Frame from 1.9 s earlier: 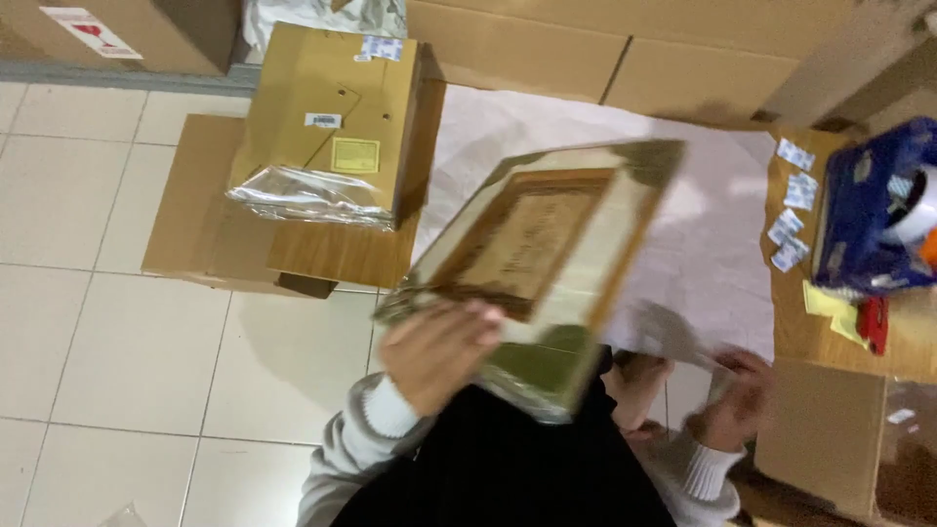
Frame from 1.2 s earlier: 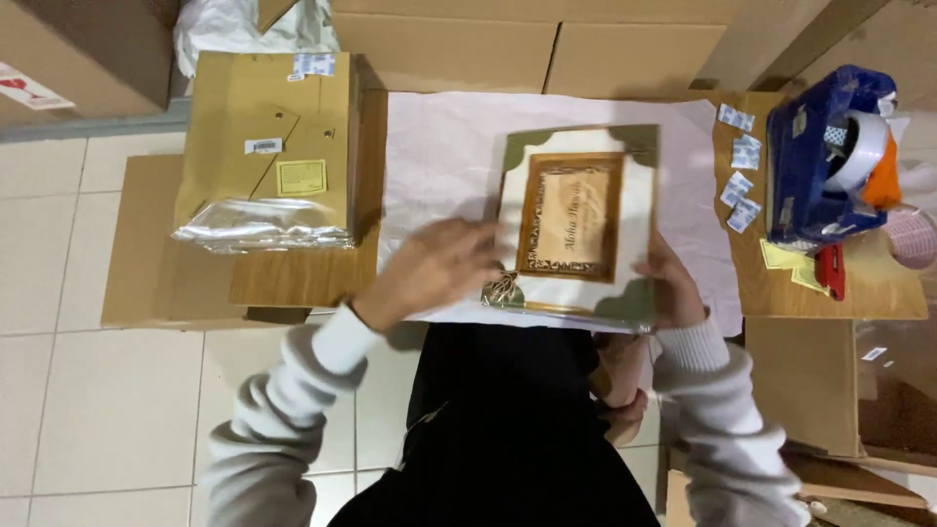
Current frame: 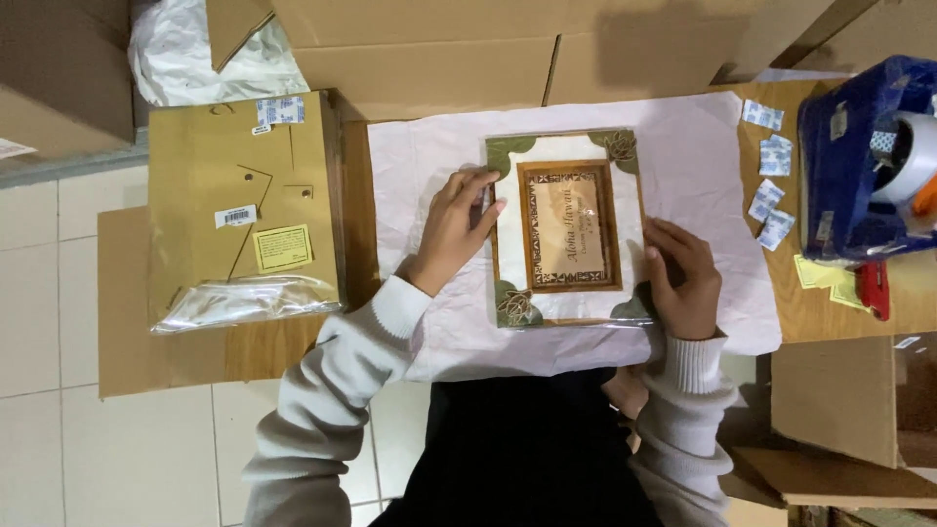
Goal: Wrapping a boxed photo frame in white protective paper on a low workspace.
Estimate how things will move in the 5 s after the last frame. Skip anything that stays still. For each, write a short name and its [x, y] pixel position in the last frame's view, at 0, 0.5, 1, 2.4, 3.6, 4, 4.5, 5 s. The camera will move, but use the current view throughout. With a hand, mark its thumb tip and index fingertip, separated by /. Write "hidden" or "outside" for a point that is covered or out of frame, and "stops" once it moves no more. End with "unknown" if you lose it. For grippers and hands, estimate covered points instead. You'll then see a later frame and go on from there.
left hand: [502, 201]/[500, 171] [505, 208]/[498, 173] [509, 219]/[503, 182] [508, 229]/[511, 181] [477, 333]/[480, 330] [463, 323]/[450, 322] [430, 336]/[428, 327] [595, 359]/[604, 325]
right hand: [648, 247]/[649, 230] [652, 245]/[647, 231] [636, 254]/[650, 237] [653, 246]/[660, 233] [691, 322]/[690, 319] [693, 312]/[705, 310] [718, 283]/[747, 291] [739, 266]/[758, 286]

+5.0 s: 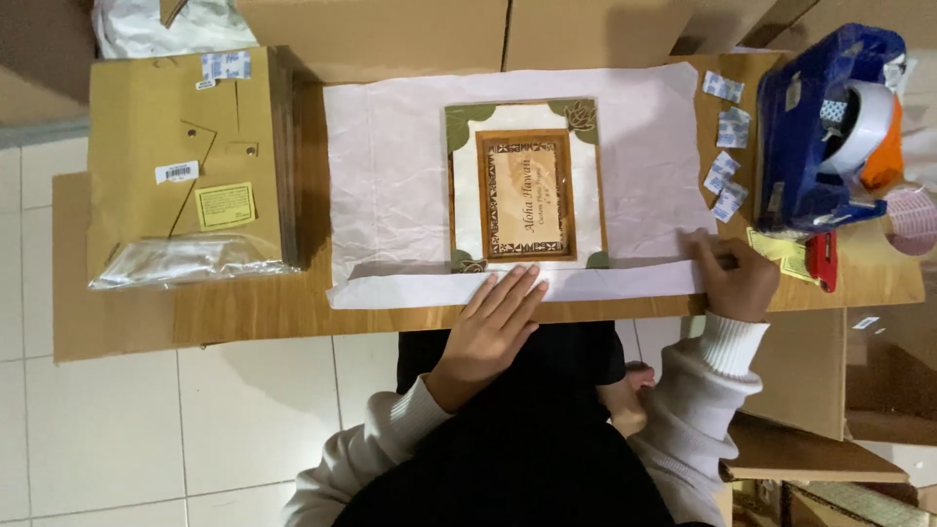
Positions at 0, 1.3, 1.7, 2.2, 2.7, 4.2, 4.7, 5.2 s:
left hand: [539, 319]/[547, 284] [539, 317]/[546, 282] [479, 321]/[456, 271] [384, 324]/[355, 290] [529, 342]/[511, 293] [531, 319]/[525, 280] [534, 318]/[527, 278] [524, 284]/[527, 278]
right hand: [693, 236]/[711, 256] [551, 326]/[555, 277] [546, 318]/[539, 277] [547, 312]/[538, 276] [549, 309]/[539, 276] [505, 76]/[509, 75] [492, 151]/[497, 94] [513, 238]/[495, 146]

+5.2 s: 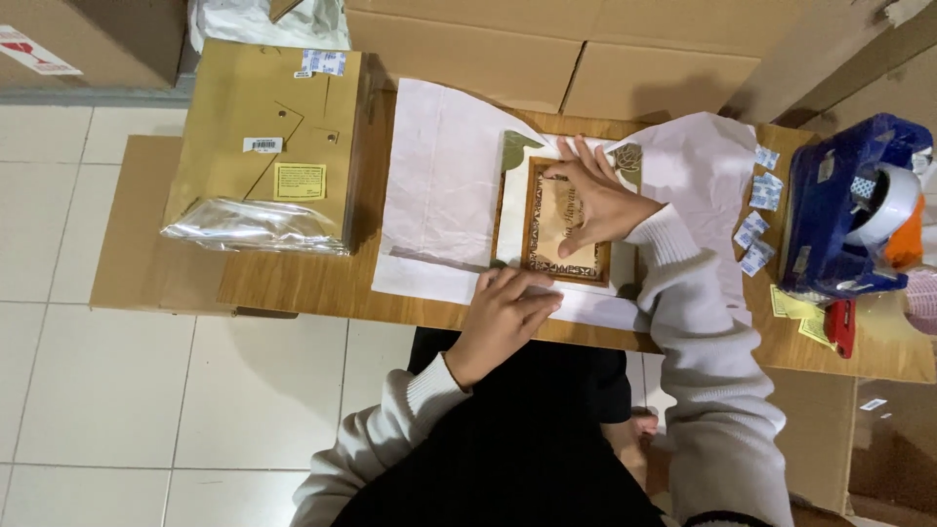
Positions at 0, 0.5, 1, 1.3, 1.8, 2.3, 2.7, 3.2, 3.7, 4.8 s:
left hand: [557, 307]/[560, 301] [554, 238]/[556, 235] [544, 160]/[558, 148] [537, 165]/[554, 148] [534, 166]/[551, 147] [534, 165]/[552, 146] [537, 166]/[553, 148] [489, 125]/[498, 126] [409, 127]/[425, 106] [555, 177]/[560, 149]
right hand: [550, 263]/[544, 177] [551, 272]/[551, 183] [552, 214]/[557, 159] [651, 145]/[614, 120] [677, 149]/[676, 150] [746, 158]/[742, 152] [578, 177]/[581, 141] [563, 191]/[564, 150] [568, 185]/[564, 145] [567, 192]/[567, 158]

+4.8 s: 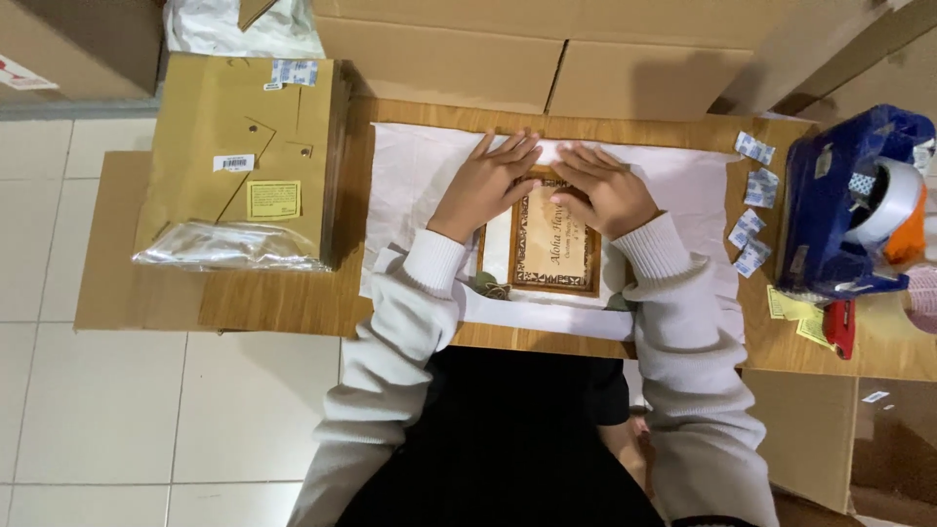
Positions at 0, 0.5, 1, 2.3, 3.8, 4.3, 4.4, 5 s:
photo frame with green corners: [555, 224] [555, 224] [555, 224] [540, 281] stops
white wrapping paper sheet: [552, 231] [554, 233] [547, 237] [533, 292] [535, 284] stops
left hand: [540, 182]/[543, 153] [543, 186]/[547, 155] [535, 185]/[539, 152] [484, 217]/[493, 217] [531, 181]/[529, 170] [529, 179]/[531, 167] [529, 179]/[530, 168] [527, 181]/[532, 161]
right hand: [552, 197]/[552, 161] [618, 171]/[623, 162] [562, 358]/[572, 330] [638, 308]/[645, 293] [638, 287]/[671, 276] [640, 288]/[660, 276] [641, 287]/[660, 273] [639, 290]/[668, 270]

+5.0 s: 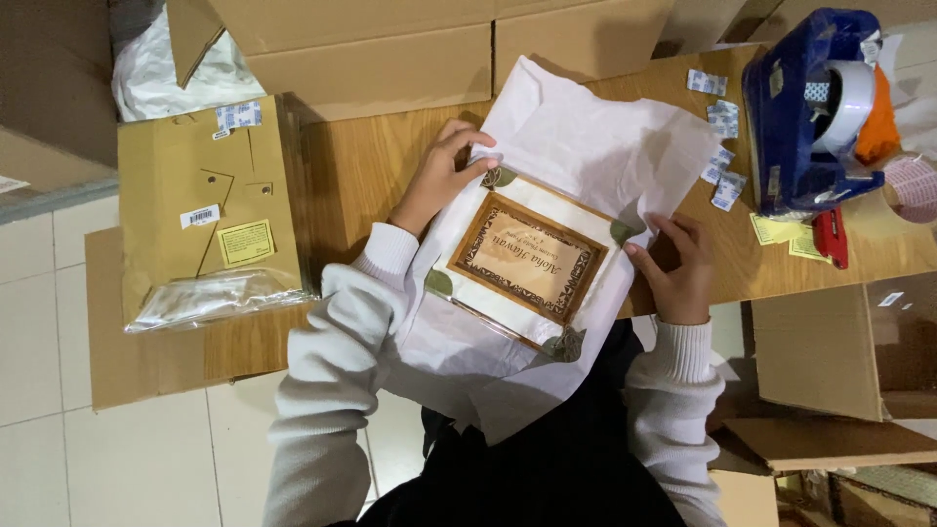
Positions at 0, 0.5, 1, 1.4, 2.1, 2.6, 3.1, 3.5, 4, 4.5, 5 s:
white wrapping paper sheet: [524, 261] [524, 270] [523, 278] [523, 281] [517, 285] [517, 289] stops
left hand: [494, 165]/[494, 144] [490, 160]/[491, 147] [490, 166]/[485, 129] [488, 164]/[479, 153] [473, 184]/[480, 159] [469, 189]/[473, 174] [468, 189]/[472, 175] [460, 193]/[477, 184] [455, 202]/[474, 181] [444, 193]/[470, 191] [459, 199]/[465, 192]
right hand: [628, 245]/[651, 219] [626, 246]/[651, 235] [626, 244]/[655, 240] [620, 246]/[651, 237] [631, 252]/[664, 253] [643, 253]/[634, 246] [627, 263]/[630, 248] [620, 272]/[623, 262] [594, 296]/[622, 252] [595, 296]/[610, 265] [611, 294]/[618, 286]

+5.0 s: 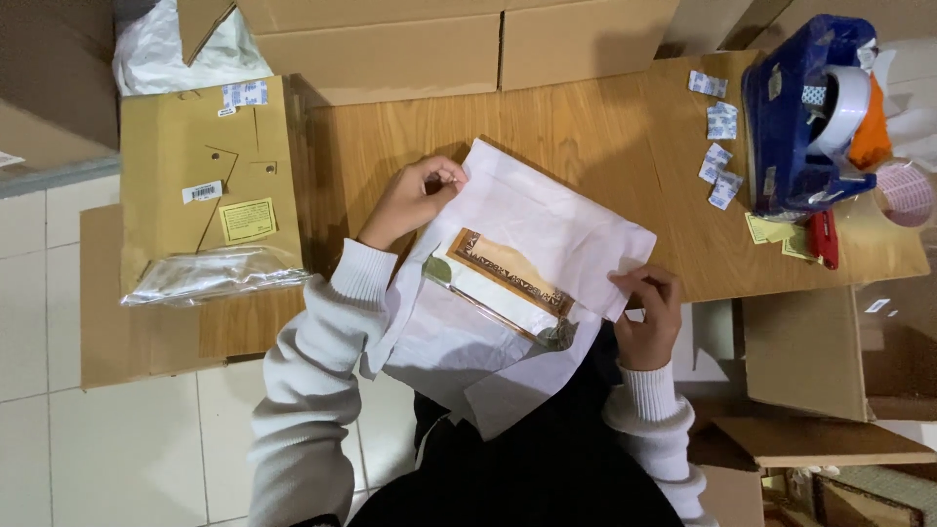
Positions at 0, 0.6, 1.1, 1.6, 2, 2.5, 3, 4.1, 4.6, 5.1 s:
left hand: [459, 187]/[466, 180] [461, 187]/[468, 176] [456, 209]/[457, 181] [456, 213]/[460, 192] [457, 216]/[458, 196] [464, 240]/[459, 221] [456, 250]/[454, 218] [449, 245]/[460, 231] stops
right hand: [606, 286]/[613, 279] [614, 287]/[612, 287] [602, 305]/[603, 289] [593, 311]/[603, 288] [594, 312]/[603, 288] [591, 313]/[602, 289] [591, 311]/[601, 289] [588, 312]/[595, 297] [576, 344]/[587, 306] [564, 379]/[585, 310]

